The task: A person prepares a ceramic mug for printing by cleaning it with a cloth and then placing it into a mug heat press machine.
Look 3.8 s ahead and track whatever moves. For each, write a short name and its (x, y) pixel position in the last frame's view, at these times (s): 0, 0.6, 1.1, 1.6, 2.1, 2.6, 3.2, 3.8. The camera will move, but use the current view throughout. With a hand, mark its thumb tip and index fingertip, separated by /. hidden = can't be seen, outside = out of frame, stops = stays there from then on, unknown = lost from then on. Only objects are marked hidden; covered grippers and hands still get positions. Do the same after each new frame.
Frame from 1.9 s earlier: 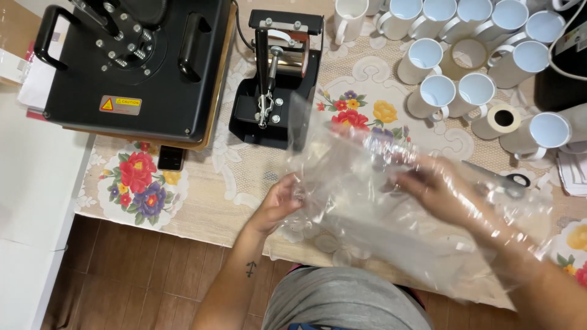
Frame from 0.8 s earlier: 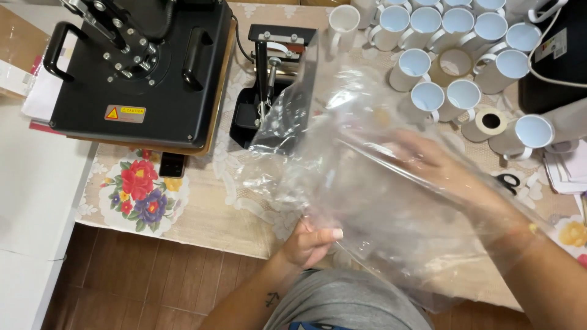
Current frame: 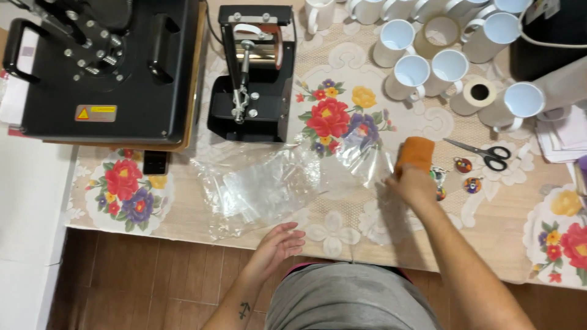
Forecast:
small clear plastic bag: (367, 163) (377, 197) (377, 199) (370, 204) (387, 188) (405, 189) (386, 211) (337, 178)
left hand: (292, 230)/(298, 224) (375, 176)/(369, 179) (366, 190)/(343, 194) (374, 193)/(353, 168) (384, 191)/(381, 185) (391, 192)/(398, 187) (315, 171)/(292, 151) (300, 168)/(299, 158)
right hand: (384, 178)/(398, 176) (381, 190)/(378, 181) (387, 213)/(394, 190) (407, 187)/(394, 172) (406, 190)/(411, 184) (408, 169)/(390, 173) (395, 208)/(385, 196) (353, 175)/(347, 162)

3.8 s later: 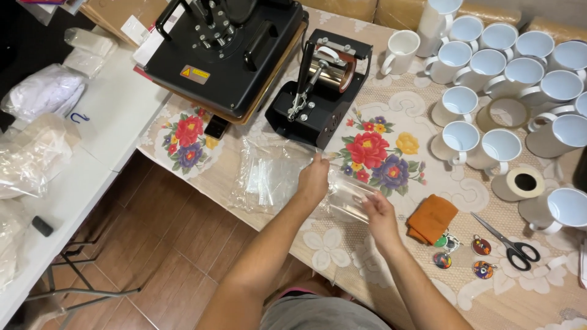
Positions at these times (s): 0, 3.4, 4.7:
large clear plastic bag: (280, 177) hidden (153, 25)
left hand: (322, 177)/(325, 168) (158, 116)/(143, 90) (222, 138)/(194, 125)
right hand: (364, 200)/(364, 187) (347, 231)/(349, 228) (367, 228)/(369, 224)

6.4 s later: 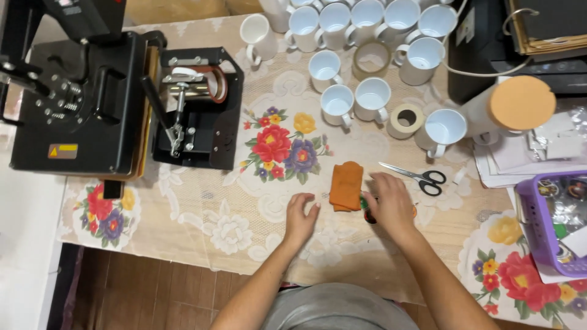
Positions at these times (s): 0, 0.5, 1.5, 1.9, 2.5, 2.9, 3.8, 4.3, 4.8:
orange cloth: (346, 186) (340, 194) (294, 204) (310, 186) (301, 197) (245, 152) (225, 74) (209, 78) (224, 81)
black mug press with lever: (195, 110) (195, 110) (195, 110) (195, 110) (195, 110) (197, 103) (184, 114) (209, 116) (211, 116)
left hand: (319, 204)/(315, 194) (322, 200)/(324, 173) (264, 205)/(277, 158) (309, 209)/(308, 201) (246, 167)/(251, 163) (153, 75)/(146, 69) (161, 210)/(161, 216) (200, 203)/(198, 214) (205, 200)/(212, 208)
right hand: (365, 195)/(371, 175) (341, 185)/(339, 179) (316, 206)/(309, 182) (319, 203)/(313, 180) (311, 161)/(305, 154) (235, 122)/(242, 100) (234, 71)/(231, 74) (197, 82)/(203, 74) (217, 79)/(221, 74)

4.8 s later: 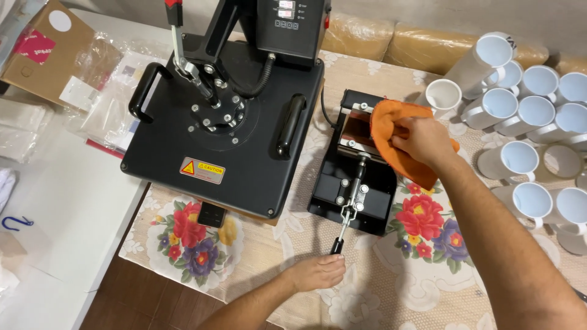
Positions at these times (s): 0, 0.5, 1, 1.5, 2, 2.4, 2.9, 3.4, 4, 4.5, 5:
orange cloth: (404, 142) (457, 187) (504, 272) (400, 308) (180, 263) (96, 197) (98, 173) (80, 182) (301, 319) (492, 309) (465, 294)
white ceramic mug: hidden (427, 167) (464, 224) (358, 249) (134, 243) (57, 178) (58, 152) stops
left hand: (326, 261)/(334, 273) (315, 263)/(337, 271) (313, 276)/(339, 276) outside/(342, 292) (141, 294)/(163, 270) (92, 218)/(104, 211) (106, 194)/(119, 188) (58, 207)/(66, 202) outside outside (291, 253)/(291, 261)
right hand: (397, 138)/(397, 132) (453, 178)/(456, 167) (478, 250)/(478, 235) (381, 284)/(379, 276) (165, 252)/(167, 252) (59, 201)/(66, 187) (56, 170)/(61, 157) (65, 188)/(71, 175) outside (488, 314)/(491, 316) (408, 161)/(407, 160)

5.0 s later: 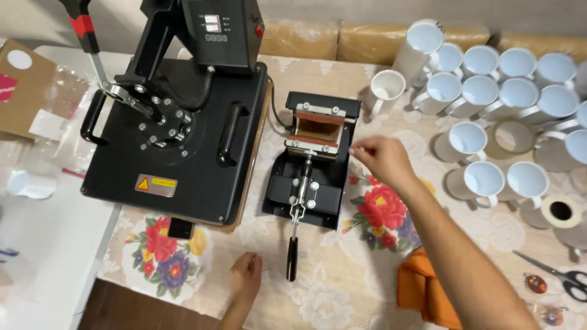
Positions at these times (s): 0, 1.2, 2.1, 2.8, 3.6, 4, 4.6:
glossy brown liner sheet: (317, 130) (358, 142) (397, 208) stops
curled cream liner sheet: hidden (313, 128) (313, 128) (313, 128) (325, 130) stops
left hand: (259, 255)/(259, 263) (292, 244)/(293, 255) (315, 267)/(310, 277) (280, 128)/(285, 133) (287, 120)/(294, 124) (288, 119)/(294, 125) (292, 116)/(293, 124)
right hand: (351, 149)/(352, 149) (404, 163)/(403, 165) (374, 179)/(373, 177) (404, 194)/(404, 191) (420, 202)/(420, 200) stops

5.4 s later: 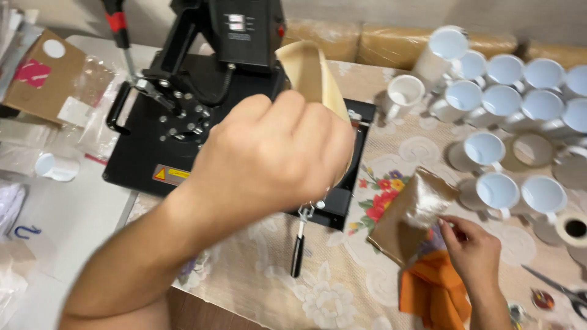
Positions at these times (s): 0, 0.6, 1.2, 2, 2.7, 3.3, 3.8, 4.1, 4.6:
orange cloth: (433, 289) (442, 297) (449, 292) outside outside hidden hidden hidden hidden
white ceramic mug: (488, 193) (488, 193) (488, 193) (488, 281) outside outside outside outside outside
curled cream liner sheet: (314, 81) (438, 225) (415, 207) stops
left hand: (331, 117)/(317, 149) (424, 177)/(424, 171) (369, 286)/(370, 279) outside/(449, 261) outside outside outside outside outside
right hand: (443, 225)/(443, 221) (473, 290)/(474, 281) (478, 259)/(484, 247) (542, 307)/(531, 318) outside outside outside outside outside

